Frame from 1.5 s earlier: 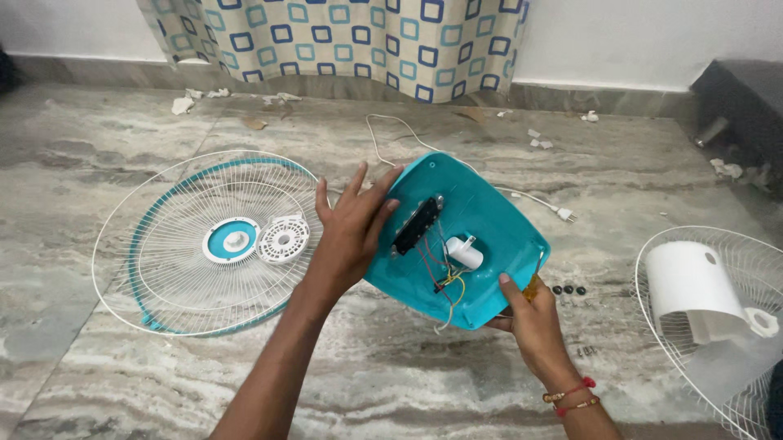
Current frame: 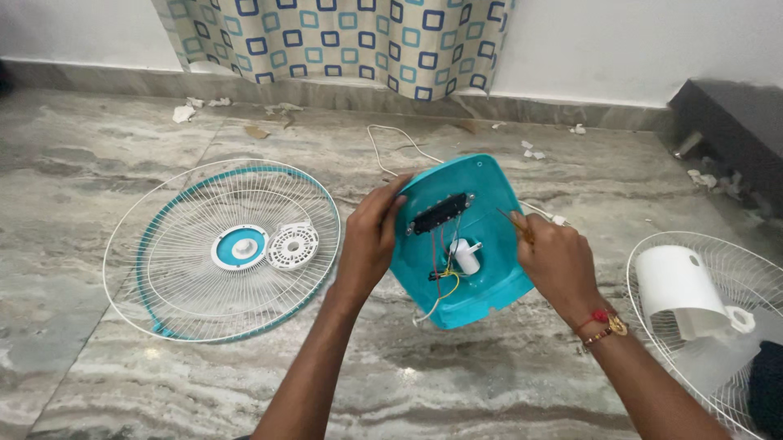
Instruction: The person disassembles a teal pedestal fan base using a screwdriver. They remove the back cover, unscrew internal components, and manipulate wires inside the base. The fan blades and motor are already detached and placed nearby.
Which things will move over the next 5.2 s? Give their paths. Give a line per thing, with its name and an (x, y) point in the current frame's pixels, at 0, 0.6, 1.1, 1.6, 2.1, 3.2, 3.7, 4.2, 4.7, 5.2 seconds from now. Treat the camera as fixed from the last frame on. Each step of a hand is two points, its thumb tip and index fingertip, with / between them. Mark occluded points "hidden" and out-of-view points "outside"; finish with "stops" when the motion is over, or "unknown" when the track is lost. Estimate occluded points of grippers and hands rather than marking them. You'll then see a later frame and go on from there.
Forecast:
yellow-handled screwdriver: (520, 225) (510, 225) (503, 232) (506, 237) (503, 239) (486, 233) (491, 242) (490, 237) (500, 244) (494, 244)
left hand: (401, 202)/(406, 176) (393, 200)/(401, 179) (393, 208)/(408, 181) (410, 208)/(411, 188) (400, 224)/(436, 182) (425, 219)/(429, 192) stops
right hand: (513, 219)/(526, 235) (511, 235)/(512, 226) (497, 232)/(499, 222) (498, 239)/(499, 223) (498, 240)/(500, 227) (503, 256)/(502, 236) (499, 247)/(492, 253) (490, 249)/(490, 240) (492, 246)/(496, 243) (497, 239)/(484, 248)

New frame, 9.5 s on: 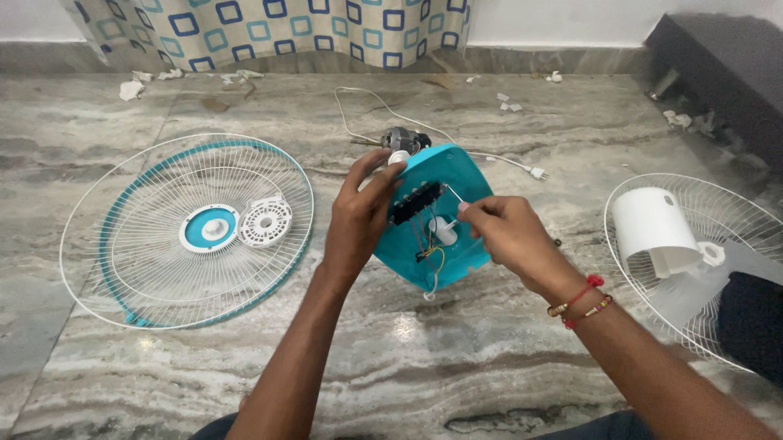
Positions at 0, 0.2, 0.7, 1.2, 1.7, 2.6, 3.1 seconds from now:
yellow-handled screwdriver: (465, 207) (473, 235) (483, 233) (492, 231) (501, 230) (517, 346) hidden
right hand: (463, 209)/(463, 230) (459, 210)/(452, 215) (451, 195)/(448, 197) (442, 191)/(447, 193) (487, 235)/(487, 240) (500, 332)/(512, 315) (436, 294)/(432, 275)

